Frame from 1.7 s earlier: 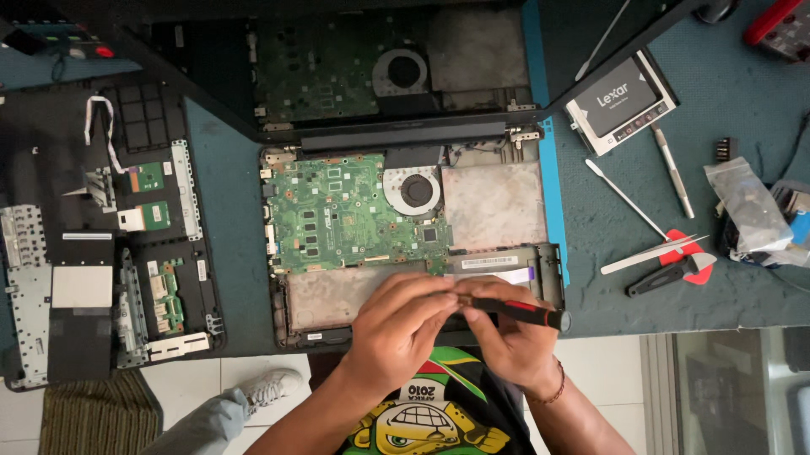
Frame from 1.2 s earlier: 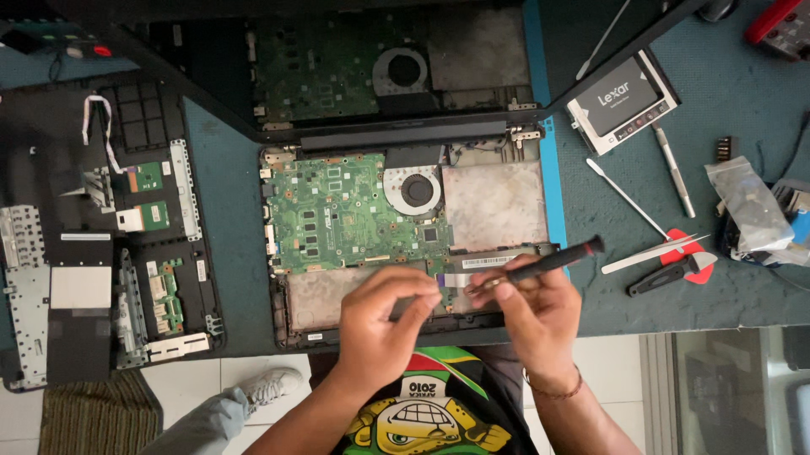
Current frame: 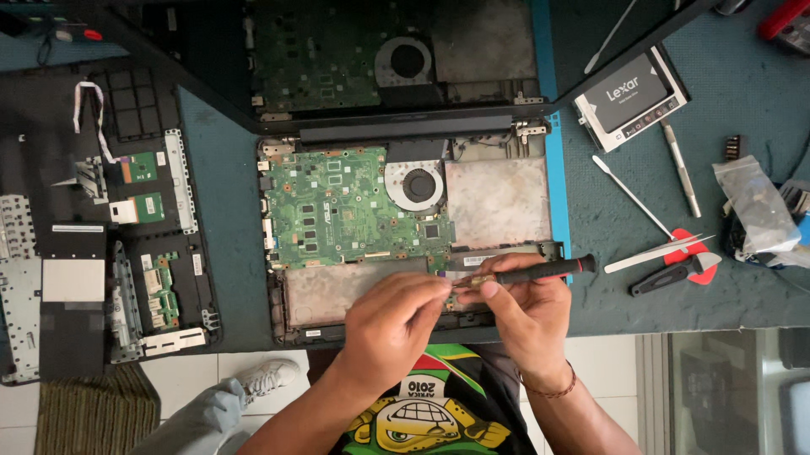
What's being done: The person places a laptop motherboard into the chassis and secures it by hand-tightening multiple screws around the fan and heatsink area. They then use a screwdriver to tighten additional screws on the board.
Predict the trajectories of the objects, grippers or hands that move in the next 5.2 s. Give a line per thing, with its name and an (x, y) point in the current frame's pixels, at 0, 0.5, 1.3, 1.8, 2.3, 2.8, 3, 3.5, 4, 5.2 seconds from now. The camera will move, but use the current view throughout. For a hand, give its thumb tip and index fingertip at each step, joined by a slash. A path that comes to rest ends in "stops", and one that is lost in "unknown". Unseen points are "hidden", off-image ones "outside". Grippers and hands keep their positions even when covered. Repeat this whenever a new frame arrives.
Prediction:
black and red screwdriver: (532, 272) (507, 267) (469, 252) (459, 258) (454, 253) (457, 257) (457, 257) (456, 258) (460, 251) (515, 228)
left hand: (443, 293)/(445, 289) (428, 301)/(429, 299) (390, 296)/(393, 290) (382, 292)/(387, 281) (384, 275)/(384, 263) (382, 271)/(384, 268) (379, 274)/(384, 271) (368, 278)/(373, 268) (336, 269)/(332, 256) (329, 233)/(309, 211)
right hand: (486, 285)/(495, 271) (460, 278)/(463, 273) (451, 268)/(482, 237) (439, 275)/(459, 224) (431, 268)/(449, 224) (436, 271)/(461, 225) (436, 272)/(463, 226) (435, 272)/(462, 228) (439, 264)/(466, 220) (500, 242)/(513, 203)

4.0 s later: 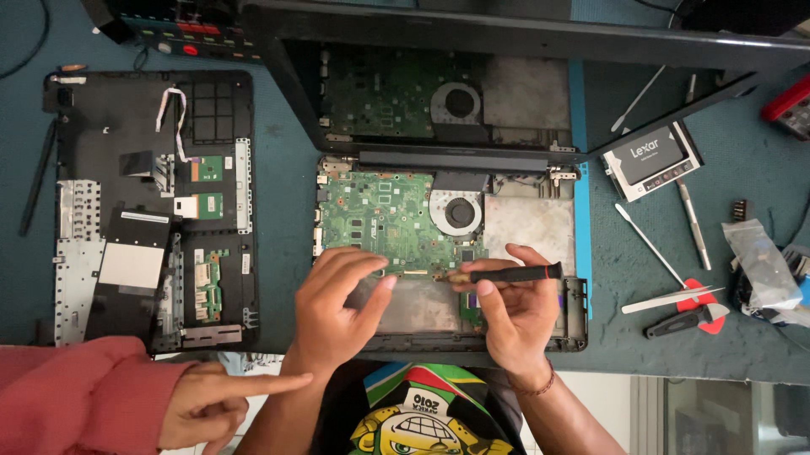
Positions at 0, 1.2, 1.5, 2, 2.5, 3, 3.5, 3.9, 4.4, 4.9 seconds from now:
black and red screwdriver: (505, 274) (556, 258) (547, 259) (540, 255) (530, 252) (528, 238) (510, 227) (503, 216) (396, 186) (350, 171)
left hand: (394, 277)/(391, 265) (385, 245)/(370, 223) (393, 242)/(376, 223) (396, 239)/(379, 221) (418, 265)/(417, 252) (400, 251)/(409, 249) (403, 246)/(415, 237) (323, 208)/(337, 208) (336, 212)/(328, 191) (350, 218)/(328, 192)
right hand: (484, 285)/(512, 247) (542, 270)/(555, 236) (533, 270)/(544, 237) (524, 266)/(539, 234) (511, 263)/(534, 227) (511, 247)/(530, 213) (492, 237)/(512, 207) (487, 225)/(507, 194) (379, 206)/(386, 170) (345, 185)/(340, 153)

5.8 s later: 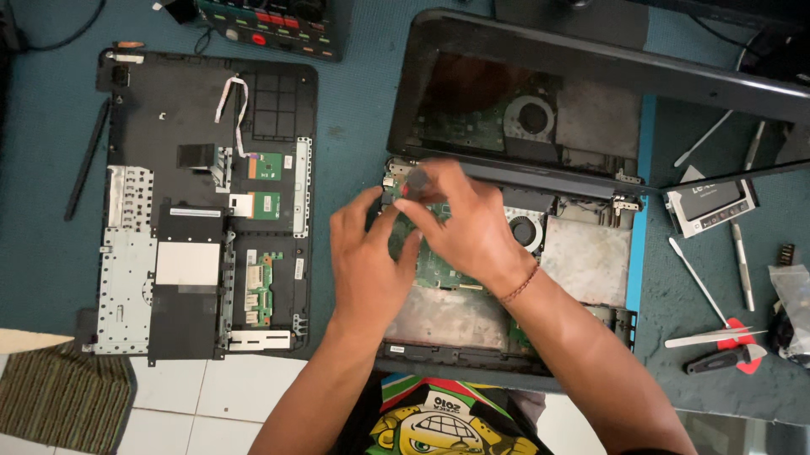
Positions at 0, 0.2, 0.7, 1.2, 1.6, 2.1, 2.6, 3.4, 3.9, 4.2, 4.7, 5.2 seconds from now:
black and red screwdriver: (411, 187) (411, 185) (416, 189) (418, 191) (420, 191) (422, 193) (410, 193) hidden hidden hidden hidden (569, 229)
right hand: (400, 201)/(418, 182) (396, 197)/(393, 160) (407, 199)/(400, 164) (413, 204)/(392, 168) (412, 204)/(393, 167) (421, 202)/(401, 166) (416, 200)/(391, 170) (410, 197)/(391, 166) (410, 196)/(393, 162) (405, 197)/(390, 165) (414, 194)/(410, 156) (566, 228)/(595, 182)

